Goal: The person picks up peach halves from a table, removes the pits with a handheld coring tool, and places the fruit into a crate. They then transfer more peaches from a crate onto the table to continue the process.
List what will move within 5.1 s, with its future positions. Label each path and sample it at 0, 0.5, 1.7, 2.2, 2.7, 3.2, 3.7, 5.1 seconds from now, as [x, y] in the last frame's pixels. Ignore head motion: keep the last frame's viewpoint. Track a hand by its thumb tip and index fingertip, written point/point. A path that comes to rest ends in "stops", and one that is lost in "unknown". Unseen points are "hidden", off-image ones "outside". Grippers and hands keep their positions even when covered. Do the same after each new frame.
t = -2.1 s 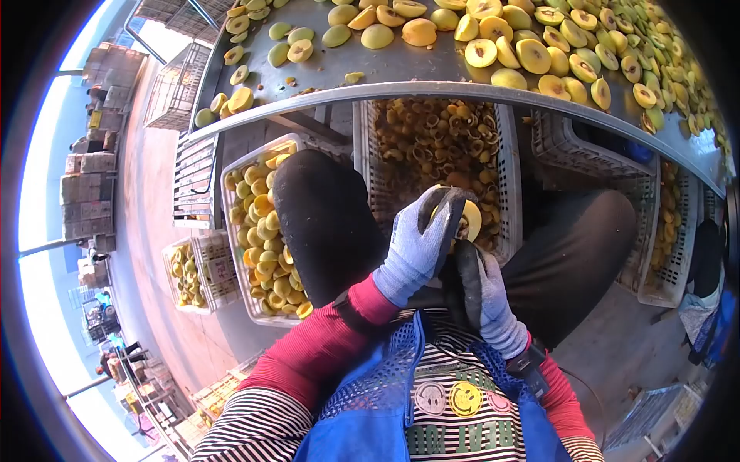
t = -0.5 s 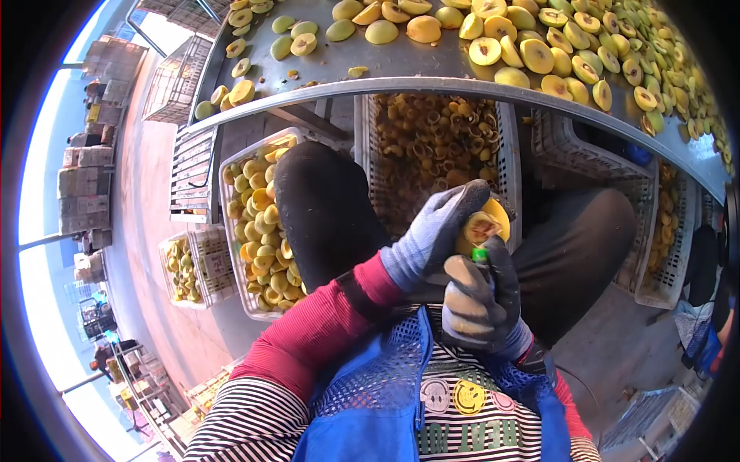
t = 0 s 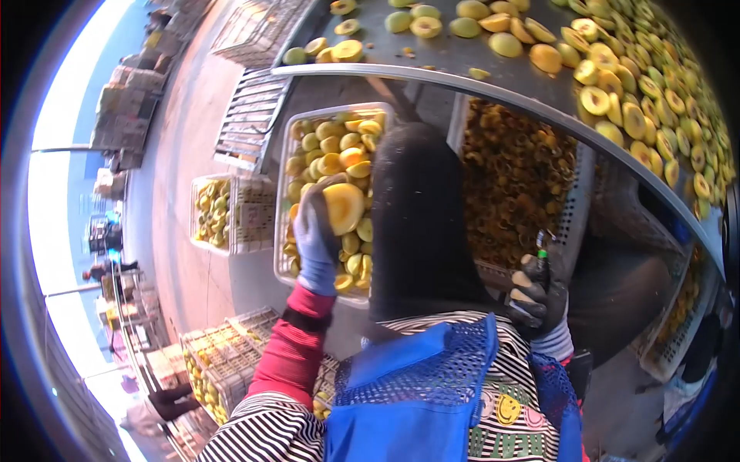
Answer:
green-collared coring tool: [542, 254] [513, 241] [512, 234] [498, 232] [515, 230] [518, 235] [527, 226] hidden
yellow peach half: [341, 208] [322, 166] hidden hidden hidden hidden hidden hidden
left hand: [323, 202]/[333, 192] [346, 185]/[328, 163] [308, 169]/[289, 159] [302, 260]/[281, 255] [363, 171]/[354, 150] [354, 271]/[335, 251] [368, 160]/[354, 144] [552, 99]/[529, 80]
right hand: [553, 250]/[539, 268] [527, 236]/[508, 258] [515, 226]/[505, 244] [500, 229]/[489, 246] [517, 229]/[505, 245] [522, 232]/[512, 247] [533, 226]/[511, 241] [586, 180]/[567, 175]

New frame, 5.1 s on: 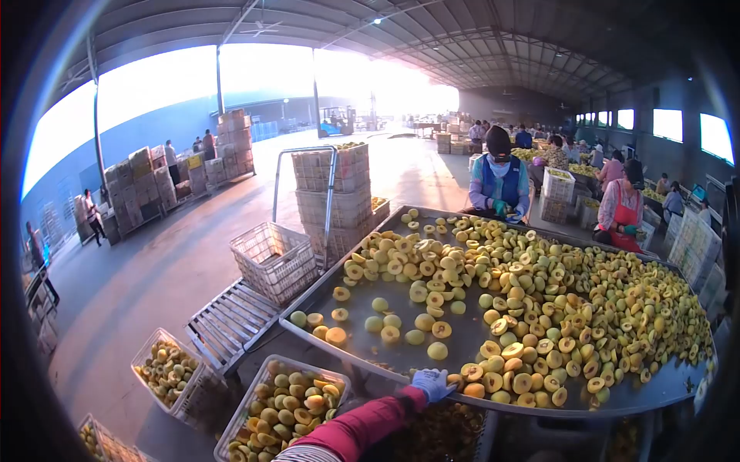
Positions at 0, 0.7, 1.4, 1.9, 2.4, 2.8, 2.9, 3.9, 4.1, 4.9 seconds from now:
green-collared coring tool: hidden [462, 445] outside outside outside outside outside hidden hidden [478, 433]
orange-yellow peach half: [472, 372] [449, 437] [451, 461] outside outside hidden hidden hidden hidden hidden
left hand: [457, 386]/[445, 376] [450, 422]/[452, 424] [458, 442]/[461, 444] [448, 455]/[448, 455] [438, 454]/[443, 456] outside/[280, 454] outside [589, 398]/[585, 390] [562, 444]/[568, 424] [481, 411]/[471, 403]
right hand: [467, 427]/[458, 427] [461, 448]/[463, 442] outside outside outside outside outside [452, 460]/outside outside [477, 436]/[477, 433]

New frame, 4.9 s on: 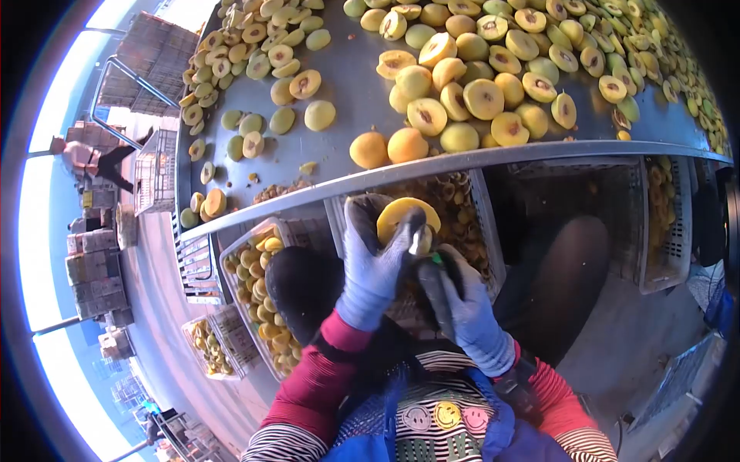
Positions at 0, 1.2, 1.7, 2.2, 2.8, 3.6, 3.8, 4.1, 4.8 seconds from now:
green-collared coring tool: [435, 258] [424, 330] [435, 317] [422, 287] [434, 273] [434, 294] [427, 312] [429, 320] [425, 312]
golden peach half: [408, 223] [419, 295] [328, 321] hidden hidden hidden hidden hidden hidden
orange peach half: [369, 150] [369, 150] [369, 150] [371, 145] [382, 131] [416, 269] [419, 278] [432, 288] hidden
left hand: [412, 214]/[388, 199] [425, 288]/[426, 268] [298, 309]/[316, 293] [371, 158]/[341, 142] [390, 153]/[360, 126] [404, 267]/[418, 247] [414, 281]/[426, 262] [423, 297]/[431, 274] [253, 279]/[236, 270]
right hand: [434, 267]/[433, 256] [437, 320]/[422, 353] [451, 305]/[446, 343] [436, 280]/[421, 314] [445, 269]/[428, 303] [431, 314]/[431, 288] [427, 333]/[420, 319] [432, 328]/[416, 347] [437, 301]/[431, 340]

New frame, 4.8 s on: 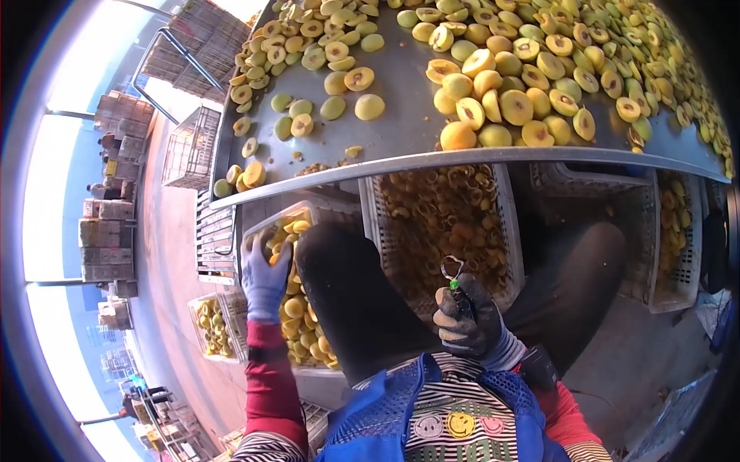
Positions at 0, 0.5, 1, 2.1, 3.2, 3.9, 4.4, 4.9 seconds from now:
green-collared coring tool: [454, 283] [470, 255] [487, 245] [474, 285] [459, 272] [470, 257] [479, 258] [483, 259]
pale yellow-green peach half: [370, 106] [378, 111] [420, 183] [405, 285] hidden hidden hidden hidden
deep orange peach half: [458, 136] [458, 136] [458, 136] [458, 136] [455, 136] [456, 238] [442, 267] [447, 261]
left hand: [286, 243]/[270, 233] [389, 117]/[373, 95] [417, 169]/[419, 152] [380, 264]/[413, 247] [458, 150]/[426, 143] [442, 225]/[459, 205] [452, 257]/[448, 255] [454, 266]/[444, 246]
right hand: [465, 275]/[457, 310] [479, 253]/[466, 276] [491, 250]/[469, 270] [492, 277]/[474, 305] [451, 285]/[455, 269] [464, 270]/[465, 255] [462, 276]/[472, 258] [468, 275]/[474, 259]

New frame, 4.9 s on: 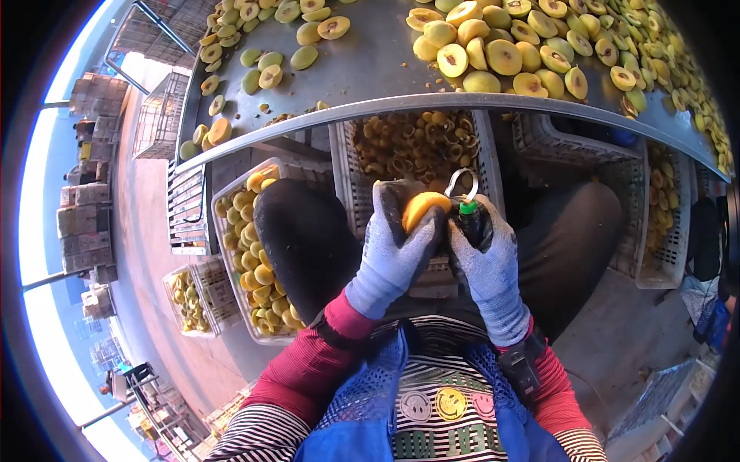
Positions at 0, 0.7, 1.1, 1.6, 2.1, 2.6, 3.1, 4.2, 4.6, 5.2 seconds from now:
green-collared coring tool: [467, 208] [440, 248] [439, 257] [442, 257] [438, 258] [434, 276] [455, 258] [409, 246] [420, 239] [418, 231]
deep orange peach half: [425, 213] [419, 220] [425, 230] [435, 229] [443, 232] [440, 236] [416, 241] hidden hidden hidden
left hand: [434, 215]/[422, 192] [407, 205]/[416, 191] [416, 213]/[425, 203] [429, 215]/[429, 209] [435, 227]/[430, 213] [441, 246]/[444, 216] [385, 217]/[420, 218] [303, 291]/[278, 290] [279, 287]/[257, 286] [284, 249]/[284, 252]
right hand: [449, 226]/[457, 208] [427, 262]/[438, 242] [431, 278]/[433, 250] [431, 282]/[427, 266] [445, 263]/[427, 288] [443, 260]/[430, 302] [472, 249]/[462, 288] [421, 236]/[404, 259] [423, 228]/[417, 252] [420, 223]/[416, 241]

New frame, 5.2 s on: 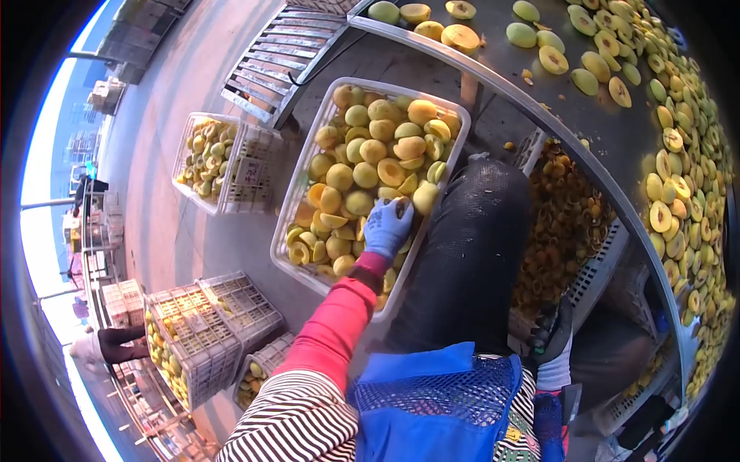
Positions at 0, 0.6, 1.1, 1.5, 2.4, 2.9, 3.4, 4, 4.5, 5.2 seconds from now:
left hand: [411, 205]/[401, 204] [432, 183]/[404, 153] [423, 204]/[422, 179] [442, 173]/[439, 143] [440, 167]/[425, 140] [440, 146]/[431, 126] [450, 128]/[446, 113] [448, 152]/[444, 124] [435, 143]/[423, 121] [444, 161]/[445, 139]
right hand: [567, 299]/[551, 307] [559, 295]/[540, 304] [557, 292]/[536, 300] [557, 291]/[537, 299] [576, 304]/[555, 311] [571, 297]/[550, 304] [568, 292]/[547, 299] [570, 296]/[551, 299] [570, 300]/[552, 304] [564, 290]/[545, 298]

